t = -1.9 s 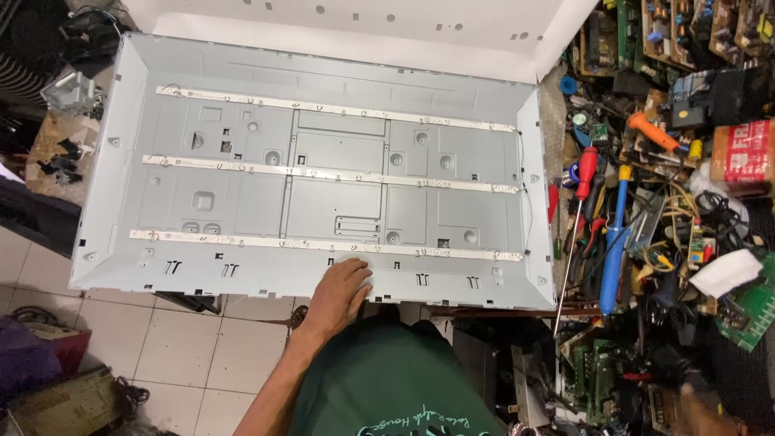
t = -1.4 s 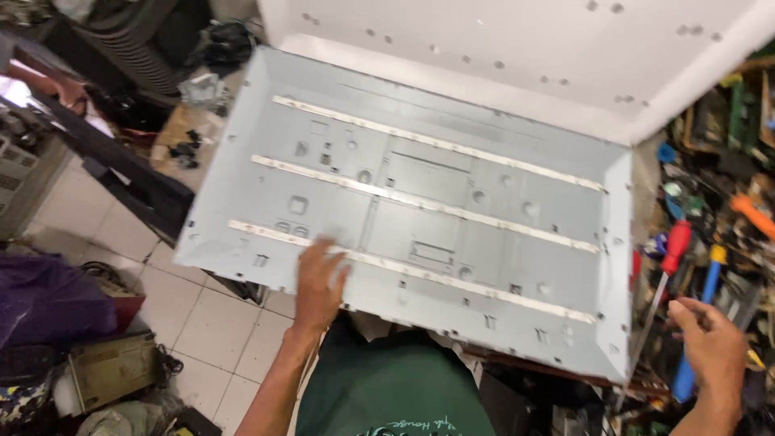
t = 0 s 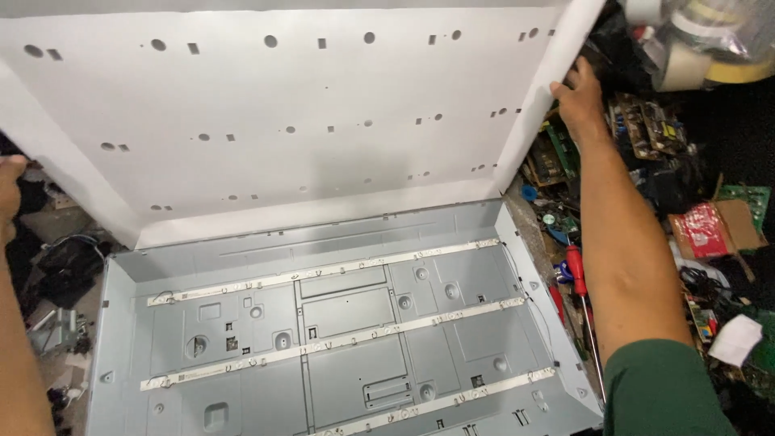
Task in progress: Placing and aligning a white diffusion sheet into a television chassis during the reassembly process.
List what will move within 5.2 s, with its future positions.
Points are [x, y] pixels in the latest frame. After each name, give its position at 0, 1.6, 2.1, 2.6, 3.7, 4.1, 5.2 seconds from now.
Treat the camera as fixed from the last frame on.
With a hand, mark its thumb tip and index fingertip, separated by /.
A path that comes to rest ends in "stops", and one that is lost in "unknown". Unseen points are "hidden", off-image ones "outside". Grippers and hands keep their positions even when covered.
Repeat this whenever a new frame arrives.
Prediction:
white perforated plastic sheet: [329, 128] hidden hidden [353, 359] [343, 359] [344, 359] [346, 347]

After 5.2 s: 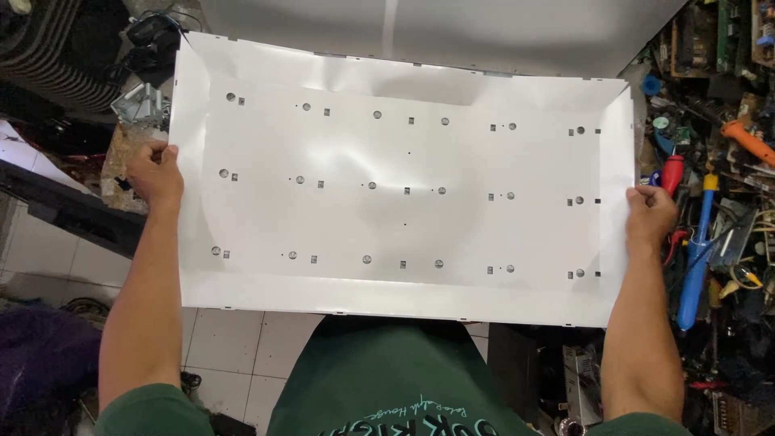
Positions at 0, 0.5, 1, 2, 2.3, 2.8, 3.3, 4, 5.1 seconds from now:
left hand: [170, 149]/[169, 147] [173, 151]/[172, 149] [168, 149]/[165, 145] [177, 148]/[175, 146] [179, 150]/[173, 145] [180, 148]/[174, 145] [179, 147]/[173, 145] [183, 140]/[167, 135] [268, 119]/[248, 102]
right hand: [631, 189]/[634, 187] [628, 188]/[628, 184] [649, 188]/[648, 186] [622, 186]/[627, 184] stops

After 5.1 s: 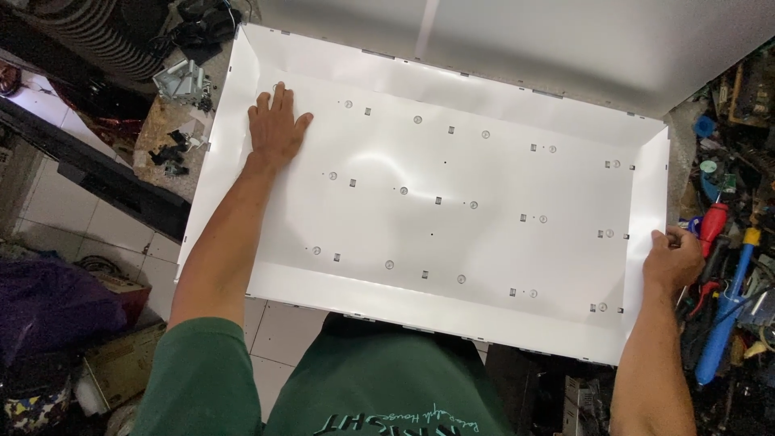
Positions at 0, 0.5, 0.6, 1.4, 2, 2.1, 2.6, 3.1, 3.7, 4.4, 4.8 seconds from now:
left hand: [307, 114]/[289, 93] [310, 110]/[292, 86] [312, 111]/[293, 86] [428, 151]/[417, 122] [428, 139]/[418, 115] [429, 140]/[419, 116] [482, 161]/[479, 136] [490, 165]/[481, 135] [542, 170]/[543, 147] [532, 160]/[541, 147] [528, 165]/[544, 146]
right hand: [658, 232]/[666, 228] [657, 231]/[667, 228] [657, 231]/[667, 227] [479, 184]/[497, 158] [483, 154]/[491, 126] [483, 155]/[492, 126] [481, 155]/[489, 138] [553, 165]/[562, 136] [571, 149]/[570, 150] [551, 140]/[569, 139] [558, 141]/[576, 143]

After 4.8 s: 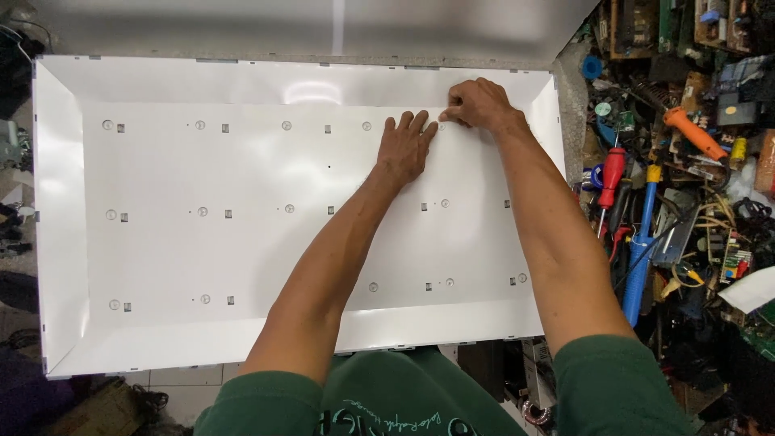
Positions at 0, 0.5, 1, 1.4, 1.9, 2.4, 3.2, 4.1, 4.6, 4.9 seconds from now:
left hand: [421, 148]/[434, 124] [452, 155]/[443, 126] [500, 158]/[498, 131] [500, 161]/[505, 134] [499, 165]/[501, 133] [498, 176]/[503, 148] [494, 225]/[507, 205] [447, 217]/[452, 196] [427, 220]/[429, 199] [435, 220]/[439, 199]
right hand: [442, 118]/[460, 118] [516, 120]/[529, 132] [508, 118]/[522, 125] [512, 118]/[521, 127] [513, 120]/[528, 125] [524, 145]/[527, 146] [525, 197]/[532, 201] [523, 190]/[532, 193] [496, 181]/[505, 183] [450, 195]/[462, 198]

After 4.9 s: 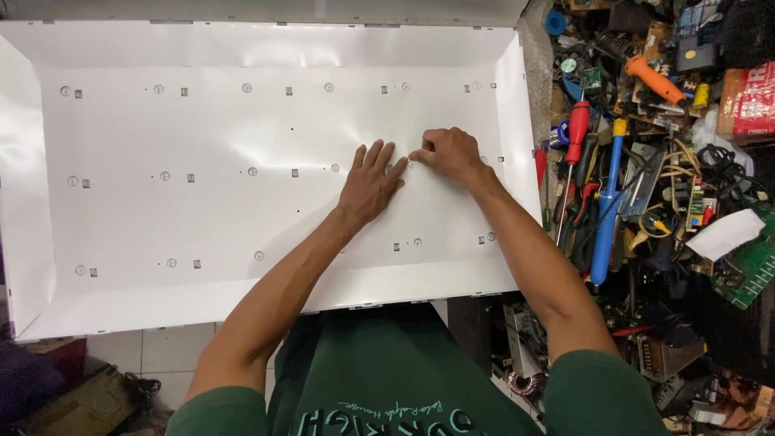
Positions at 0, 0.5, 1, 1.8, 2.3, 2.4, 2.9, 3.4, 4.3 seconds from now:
left hand: [402, 182]/[406, 161] [399, 192]/[405, 172] [401, 192]/[409, 174] [395, 195]/[400, 174] [329, 185]/[326, 167] [328, 185]/[326, 167] [319, 186]/[323, 174] [323, 170]/[313, 169] [318, 174]/[301, 172]
right hand: [415, 155]/[427, 158] [419, 161]/[429, 168] [421, 169]/[426, 173] [419, 172]/[424, 172] [350, 165]/[366, 164] [341, 164]/[356, 164] [331, 162]/[345, 160] [328, 159]/[340, 152] [321, 170]/[341, 161]

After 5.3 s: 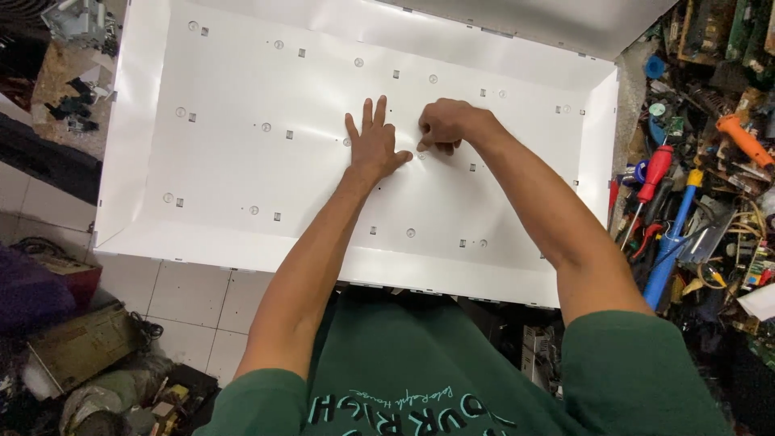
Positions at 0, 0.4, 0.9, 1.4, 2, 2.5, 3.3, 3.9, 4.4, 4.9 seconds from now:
left hand: [409, 155]/[392, 138] [411, 152]/[398, 139] [409, 158]/[399, 145] [367, 141]/[364, 123] [396, 155]/[397, 124] [389, 153]/[392, 129] [344, 141]/[343, 117] [332, 142]/[339, 115] [337, 141]/[339, 116] [339, 138]/[333, 113]
right hand: [423, 147]/[432, 147] [431, 162]/[435, 169] [426, 170]/[428, 174] [423, 150]/[428, 155] [421, 159]/[424, 157] [420, 156]/[422, 153] [424, 161]/[423, 155] [429, 161]/[427, 158] [428, 161]/[427, 154] [353, 138]/[366, 144]

